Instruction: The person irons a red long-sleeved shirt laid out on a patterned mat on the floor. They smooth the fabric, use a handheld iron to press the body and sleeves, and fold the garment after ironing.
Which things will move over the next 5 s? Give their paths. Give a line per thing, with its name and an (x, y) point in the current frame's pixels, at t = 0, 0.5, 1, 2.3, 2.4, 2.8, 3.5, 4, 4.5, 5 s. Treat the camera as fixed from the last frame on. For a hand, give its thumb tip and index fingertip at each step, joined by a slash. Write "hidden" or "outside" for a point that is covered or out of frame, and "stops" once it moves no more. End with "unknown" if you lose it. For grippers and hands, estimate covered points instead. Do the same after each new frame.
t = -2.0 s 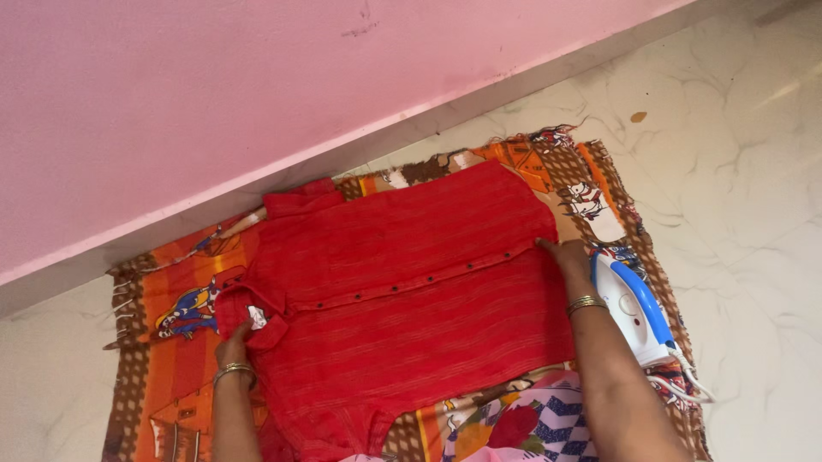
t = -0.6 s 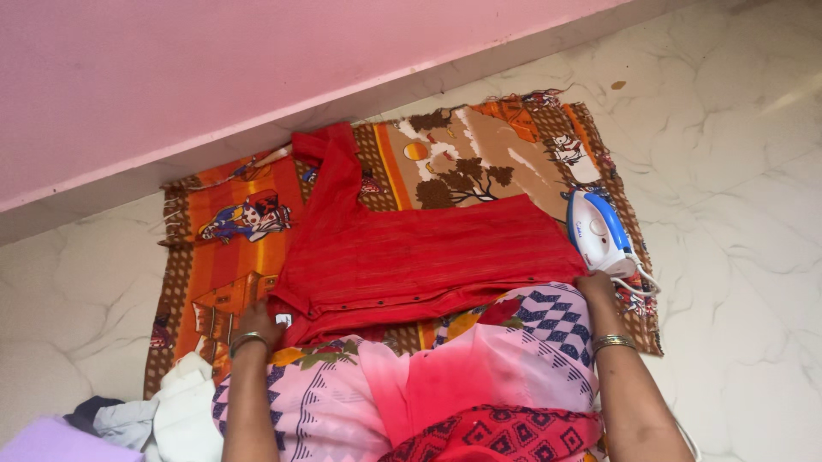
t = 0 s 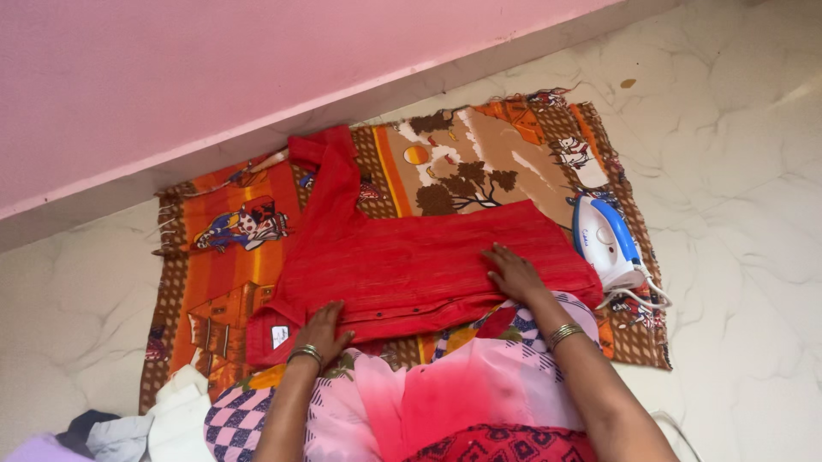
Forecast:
blue and white electric iron: (608, 243) (608, 243) (604, 240) (467, 257) (466, 258) (458, 249) (471, 247) (494, 245) (510, 244) (521, 241)
right hand: (489, 275)/(484, 251) (472, 235)/(483, 209) (611, 250)/(631, 238) (480, 260)/(490, 244) (464, 263)/(479, 240) (451, 238)/(471, 230) (466, 231)/(486, 227) (491, 229)/(511, 227) (507, 230)/(528, 229) (518, 227)/(541, 225)

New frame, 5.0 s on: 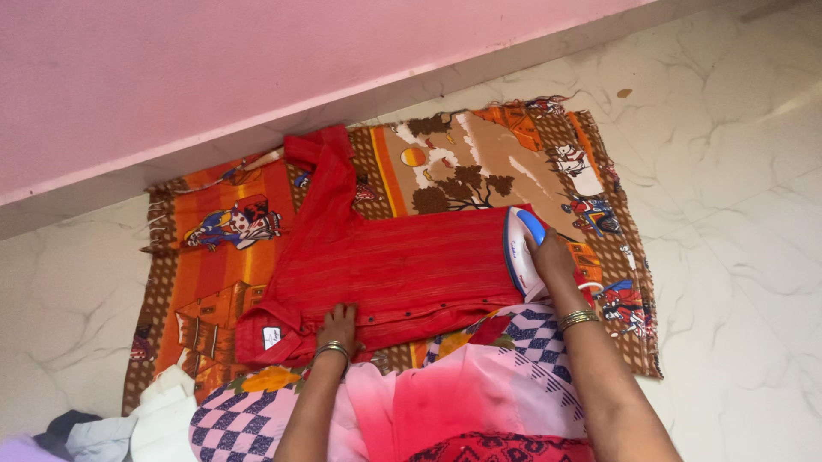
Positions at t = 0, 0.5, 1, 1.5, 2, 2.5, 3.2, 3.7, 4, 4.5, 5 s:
red long-sleeved shirt: (399, 271) (399, 271) (399, 271) (399, 271) (406, 268) (395, 280) (382, 265) (383, 269) (383, 265) (397, 261) (398, 251)
blue and white electric iron: (528, 250) (538, 248) (555, 253) (558, 254) (517, 262) (471, 271) (394, 291) (407, 293) (399, 296) (408, 288) (408, 288)
left hand: (362, 347)/(354, 302) (362, 349)/(355, 303) (364, 349)/(356, 303) (363, 349)/(354, 305) (307, 340)/(290, 318) (297, 339)/(278, 310) (296, 342)/(285, 324) stops
right hand: (525, 236)/(548, 235) (537, 233)/(558, 235) (557, 238)/(580, 237) (563, 247)/(581, 236) (531, 262)/(526, 245) (484, 266)/(470, 255) (398, 286)/(384, 278) (411, 288)/(397, 283) (395, 307)/(385, 278) (558, 290)/(562, 281) (577, 299)/(586, 295)

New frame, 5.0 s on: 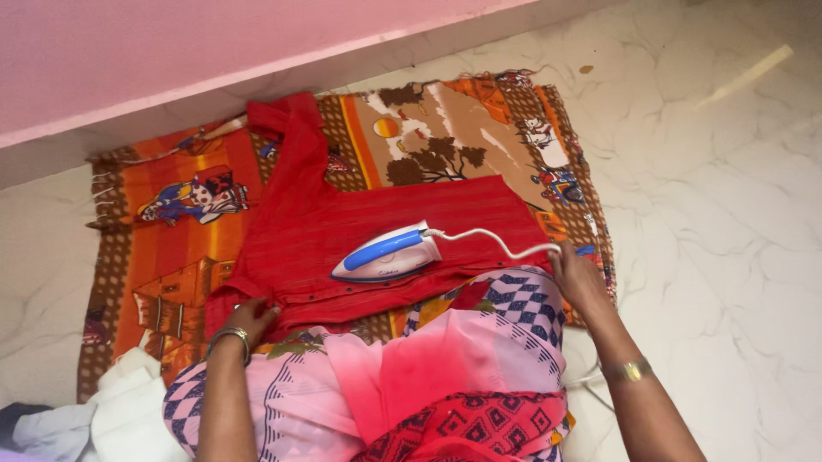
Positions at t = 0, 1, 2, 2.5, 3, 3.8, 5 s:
red long-sleeved shirt: (375, 223) (351, 238) (355, 235) (365, 238) (367, 239) (378, 224) (342, 258)
blue and white electric iron: (389, 254) (372, 264) (304, 271) (299, 270) (296, 264) (340, 254) (372, 241)
right hand: (551, 254)/(558, 251) (383, 262)/(372, 241) (302, 272)/(291, 247) (288, 270)/(277, 243) (287, 264)/(281, 235) (331, 253)/(330, 222) (360, 237)/(365, 206)

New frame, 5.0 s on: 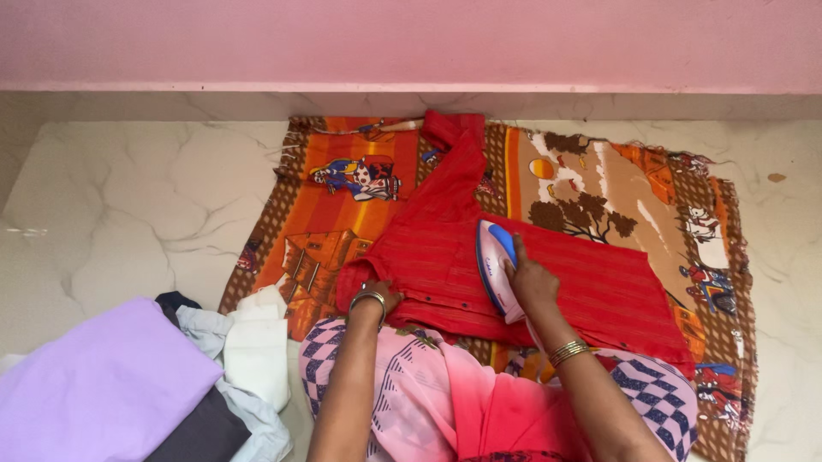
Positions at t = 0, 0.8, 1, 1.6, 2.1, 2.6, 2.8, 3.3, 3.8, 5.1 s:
red long-sleeved shirt: (470, 272) (492, 268) (493, 268) (503, 271) (506, 269) (508, 269) (506, 270) stops
blue and white electric iron: (502, 267) (531, 264) (534, 262) (560, 270) (581, 275) (608, 280) (610, 279) (638, 286) (653, 290) (705, 309)
right hand: (504, 261)/(519, 234) (534, 260)/(553, 234) (538, 258)/(557, 233) (562, 265)/(584, 242) (584, 270)/(607, 249) (610, 277)/(635, 256) (612, 275)/(637, 254) (639, 282)/(665, 264) (657, 286)/(682, 267) (709, 306)/(737, 286)

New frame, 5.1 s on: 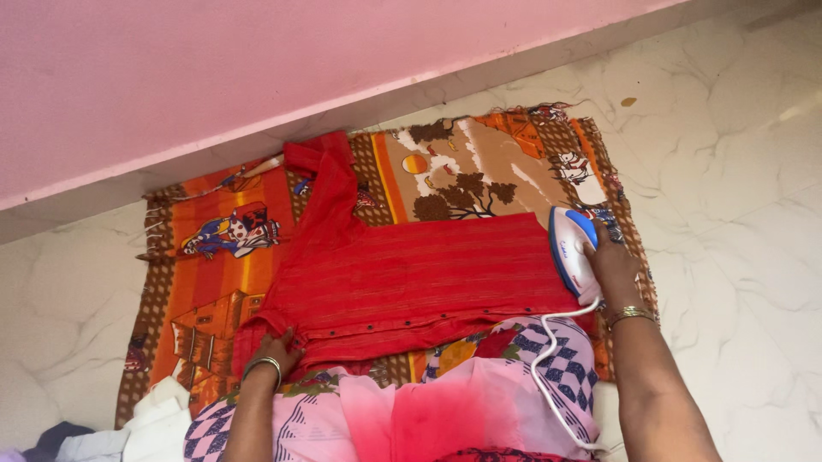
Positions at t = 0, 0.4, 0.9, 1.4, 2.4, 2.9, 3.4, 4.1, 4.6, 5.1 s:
red long-sleeved shirt: (401, 278) (400, 277) (398, 275) (399, 275) (392, 278) (396, 284) (391, 285) (393, 313) (390, 314) (396, 318)
blue and white electric iron: (575, 252) (604, 252) (611, 261) stops
left hand: (302, 350)/(289, 326) (299, 348)/(286, 325) (300, 343)/(291, 325) (332, 356)/(322, 340) (339, 355)/(334, 351) (338, 356)/(331, 356) (323, 408)/(310, 383) outside/(249, 449) outside/(259, 449) outside
right hand: (583, 246)/(600, 219) (601, 246)/(625, 213) (485, 325)/(496, 315) (443, 350)/(448, 310) (432, 349)/(441, 339) (437, 315)/(462, 292) (489, 291)/(519, 286) (440, 342)/(444, 313) (484, 342)/(473, 322) (561, 364)/(563, 345)

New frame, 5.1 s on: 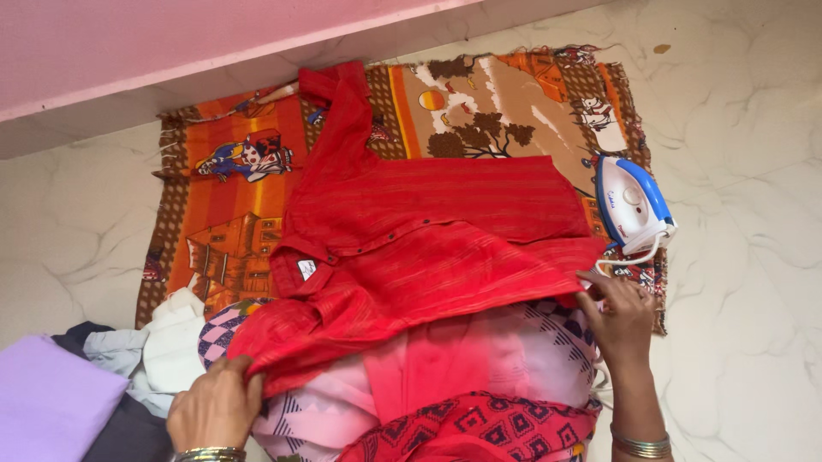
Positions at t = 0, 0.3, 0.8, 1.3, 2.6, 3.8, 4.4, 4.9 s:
red long-sleeved shirt: (417, 237) (420, 236) (423, 233) (433, 234) (427, 210) (421, 209) stops
left hand: (263, 374)/(248, 359) (200, 351)/(188, 356) (168, 345)/(174, 350) (189, 326)/(190, 317) (300, 111)/(292, 110) (288, 267)/(250, 239) (272, 246)/(261, 241) (254, 243)/(241, 247)
right hand: (576, 293)/(580, 275) (568, 305)/(572, 290) (591, 277)/(590, 265) (644, 264)/(636, 261) (551, 198)/(560, 184) (527, 201)/(560, 174) (456, 266)/(465, 236) (460, 263)/(471, 237)

